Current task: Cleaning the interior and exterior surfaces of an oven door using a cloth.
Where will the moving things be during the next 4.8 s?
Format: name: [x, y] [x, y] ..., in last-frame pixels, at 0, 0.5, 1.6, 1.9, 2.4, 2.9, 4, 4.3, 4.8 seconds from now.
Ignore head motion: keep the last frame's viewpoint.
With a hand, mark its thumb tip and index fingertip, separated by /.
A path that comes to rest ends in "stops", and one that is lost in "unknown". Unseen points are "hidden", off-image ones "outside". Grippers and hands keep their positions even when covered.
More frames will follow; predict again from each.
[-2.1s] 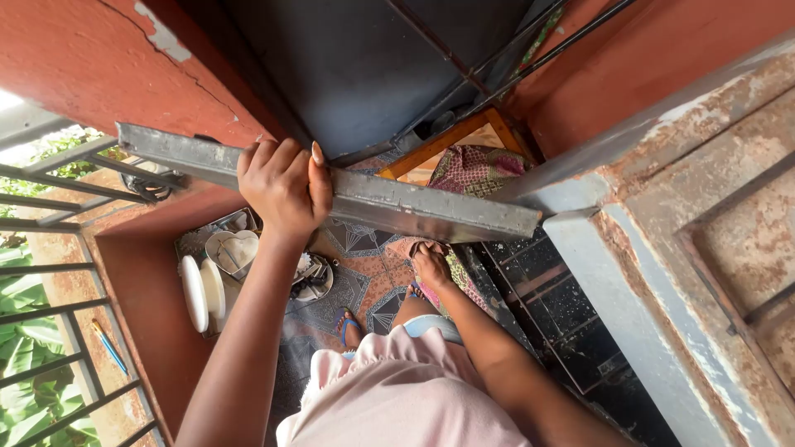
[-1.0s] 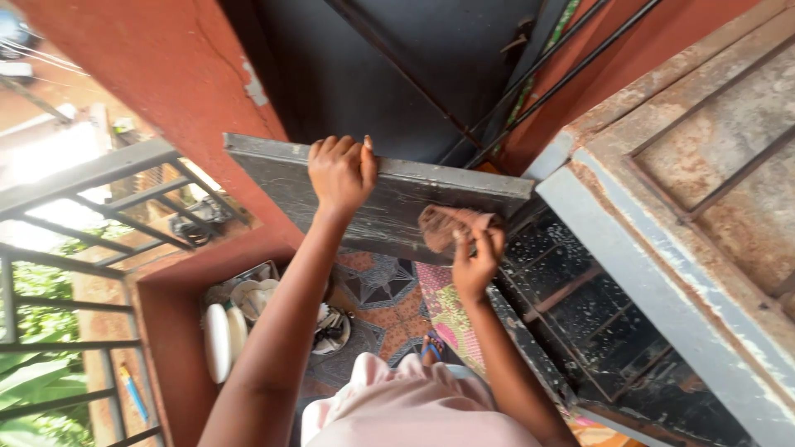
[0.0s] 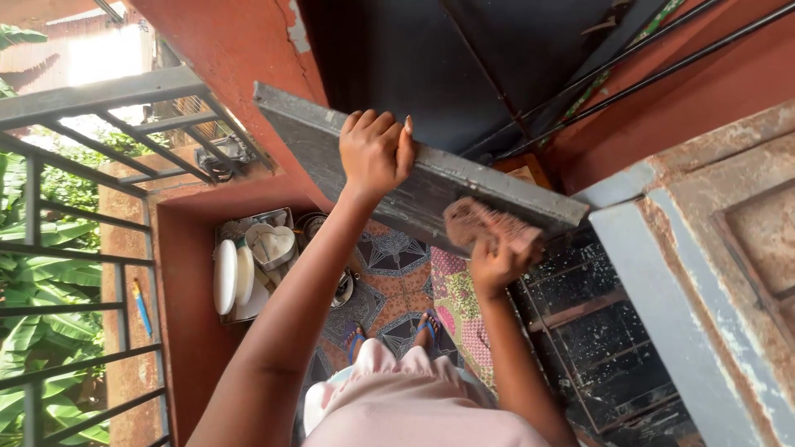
pinkish-brown cloth: [487, 227] [436, 255] [479, 238] [530, 216] [523, 222] [468, 239] [434, 252] [442, 236] [476, 214]
dark grey metal oven door: [407, 180] [396, 174] [406, 184] [406, 190] [400, 184] [406, 178] [416, 172] [420, 168] [414, 181]
left hand: [406, 122]/[398, 143] [389, 126]/[377, 144] [408, 119]/[397, 141] [409, 120]/[399, 137] [407, 119]/[397, 136] [405, 119]/[395, 138] [415, 117]/[408, 133] [419, 109]/[411, 129] [422, 114]/[410, 135]
right hand: [492, 231]/[499, 226] [432, 261]/[437, 252] [488, 248]/[499, 236] [543, 230]/[563, 219] [500, 225]/[521, 211] [460, 243]/[465, 239] [435, 267]/[426, 254] [440, 249]/[428, 232] [469, 228]/[462, 210]

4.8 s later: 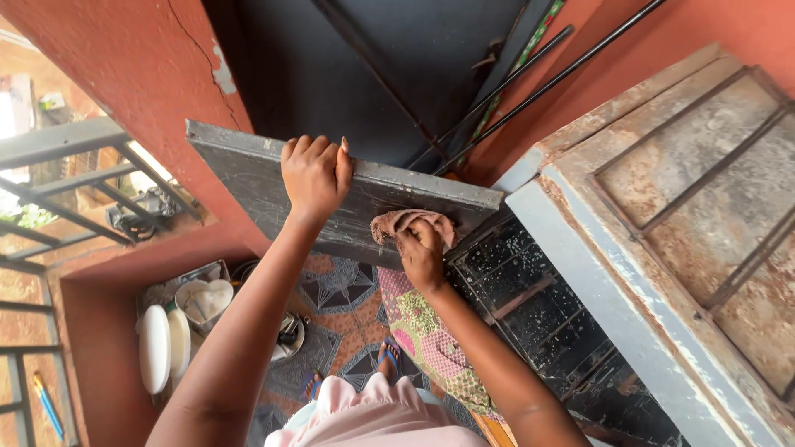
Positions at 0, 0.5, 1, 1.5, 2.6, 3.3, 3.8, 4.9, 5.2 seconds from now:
pinkish-brown cloth: [410, 227] [437, 215] [430, 248] [411, 272] [393, 288] [443, 293] [508, 292] [415, 290] [335, 300]
dark grey metal oven door: [345, 201] [338, 197] [341, 187] [340, 178] [345, 182] [347, 193] [355, 195] [326, 183] [326, 183]
left hand: [343, 143]/[336, 162] [336, 147]/[330, 160] [334, 144]/[326, 162] [327, 146]/[322, 161] [332, 142]/[326, 159] [341, 134]/[333, 154] [350, 131]/[342, 149] [394, 282]/[407, 278] [338, 298]/[341, 292]
right hand: [406, 241]/[398, 225] [436, 223]/[439, 216] [432, 256]/[433, 254] [414, 278]/[411, 274] [401, 291]/[403, 282] [488, 284]/[471, 270] [549, 300]/[527, 277] [442, 281]/[415, 269] [422, 282]/[418, 282]

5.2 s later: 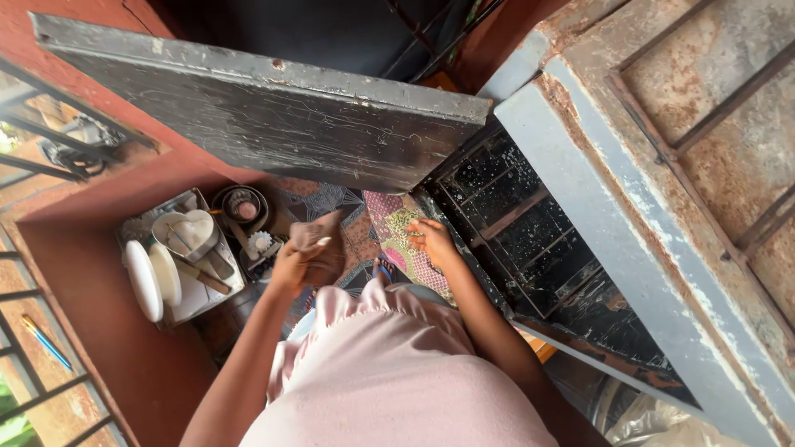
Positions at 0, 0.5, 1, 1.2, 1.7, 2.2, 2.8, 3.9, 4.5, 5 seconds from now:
pinkish-brown cloth: [319, 248] [288, 260] [292, 261] [293, 260] [296, 265] [298, 266] [358, 238] [407, 217] [426, 211] [393, 216]
left hand: [322, 246]/[326, 239] [289, 262]/[286, 258] [292, 259]/[289, 254] [292, 261]/[289, 255] [296, 262]/[292, 258] [296, 262]/[293, 259] [331, 223]/[349, 216] [373, 214]/[384, 213] [429, 190]/[440, 195] [333, 195]/[339, 177]
right hand: [414, 221]/[411, 221] [401, 194]/[398, 194] [400, 198]/[397, 199] [402, 198]/[399, 199] [413, 209]/[403, 221] [414, 229]/[410, 233] [409, 217]/[392, 217] [458, 209]/[445, 192] [429, 210]/[411, 202] [474, 209]/[461, 193]

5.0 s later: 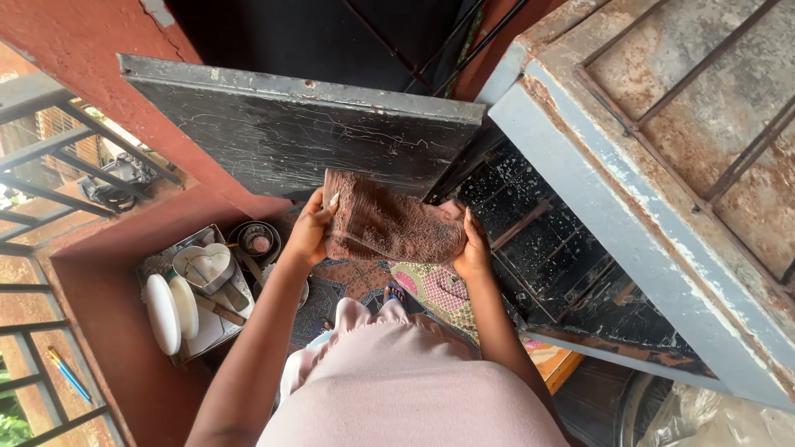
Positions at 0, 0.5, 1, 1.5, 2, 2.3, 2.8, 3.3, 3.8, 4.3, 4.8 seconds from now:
pinkish-brown cloth: [393, 222] [400, 227] [430, 239] [418, 250] [412, 251] [409, 252] [443, 236] [490, 166] [448, 130] [440, 144] [410, 189]
dark grey metal oven door: [317, 139] [317, 139] [317, 139] [317, 139] [317, 139] [317, 139] [317, 139] [318, 137] [312, 137] [313, 136] [314, 123]
left hand: [336, 204]/[341, 187] [385, 218]/[395, 198] [349, 189]/[357, 191] [390, 228]/[391, 225] [417, 239]/[418, 235] [390, 216]/[392, 211] [345, 190]/[348, 207] [328, 25]/[305, 42] [324, 46]/[300, 85] [319, 52]/[299, 90] [313, 57]/[296, 94]
right hand: [469, 212]/[455, 200] [448, 219]/[420, 207] [480, 221]/[447, 205] [463, 221]/[431, 217] [447, 221]/[413, 221] [427, 255]/[409, 240] [453, 228]/[451, 224] [457, 179]/[481, 169] [415, 162]/[425, 130] [402, 170]/[412, 145] [392, 202]/[389, 185]

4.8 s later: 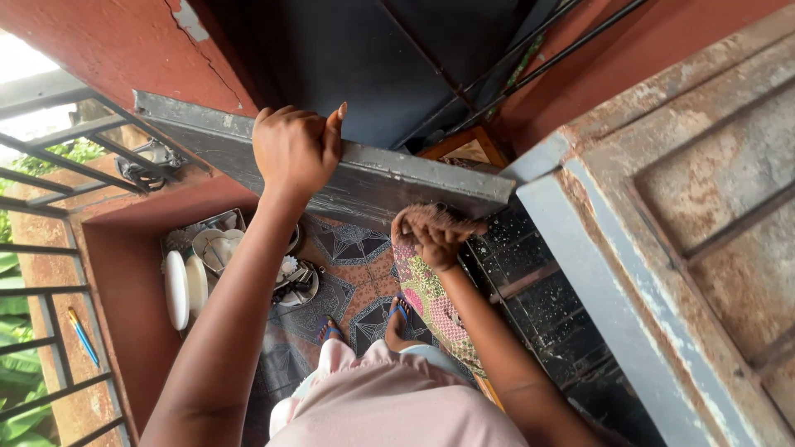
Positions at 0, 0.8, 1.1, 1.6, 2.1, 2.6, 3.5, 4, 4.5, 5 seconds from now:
pinkish-brown cloth: [434, 226] [423, 249] [422, 247] [435, 213] [441, 204] [412, 229] [397, 239] [420, 188] [414, 202] [392, 233]
dark grey metal oven door: [333, 174] [337, 178] [339, 178] [344, 187] [354, 200] [351, 202] [357, 196] [354, 195] stops
left hand: [341, 108]/[318, 142] [338, 115]/[320, 149] [340, 112]/[324, 145] [353, 114]/[334, 147] [351, 144]/[334, 148] [350, 168]/[333, 157] [352, 162]/[328, 151] [353, 162]/[330, 147] [355, 164]/[333, 155] [348, 166]/[327, 157]
right hand: [413, 236]/[412, 218] [427, 262]/[410, 254] [429, 263]/[411, 245] [421, 224]/[437, 208] [411, 217]/[425, 196] [407, 235]/[396, 222] [403, 253]/[388, 244] [417, 209]/[407, 187] [402, 214]/[394, 204] [392, 247]/[381, 238]

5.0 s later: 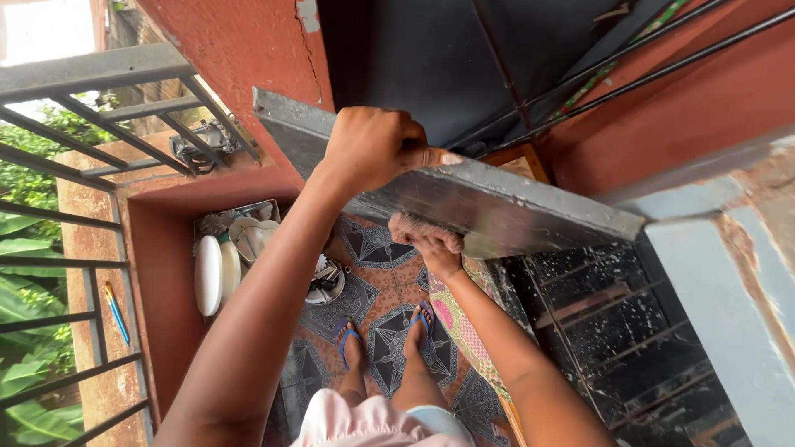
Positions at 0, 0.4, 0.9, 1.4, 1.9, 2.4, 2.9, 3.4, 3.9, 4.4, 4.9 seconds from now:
pinkish-brown cloth: [424, 233] [404, 237] [438, 236] [526, 202] [527, 209] [466, 244] [448, 250] [479, 229] [518, 212] [477, 220] [416, 247]
dark grey metal oven door: [429, 199] [427, 191] [424, 197] [429, 216] [430, 209] [424, 216] [430, 204] [428, 205] [416, 229] [413, 215] [406, 208]
left hand: [449, 165]/[416, 151] [443, 164]/[412, 149] [445, 161]/[413, 146] [452, 165]/[419, 142] [357, 107]/[306, 132] [318, 94]/[311, 128] [315, 94]/[307, 123] [309, 90]/[304, 122] [297, 125]/[294, 152] [289, 122]/[288, 150] [286, 129]/[288, 148]
right hand: [423, 248]/[412, 238] [414, 250]/[401, 236] [442, 255]/[434, 242] [534, 220]/[496, 212] [518, 234]/[502, 219] [468, 258]/[454, 246] [454, 263]/[443, 253] [483, 249]/[476, 242] [509, 236]/[503, 237] [460, 234]/[461, 228] [413, 259]/[402, 252]

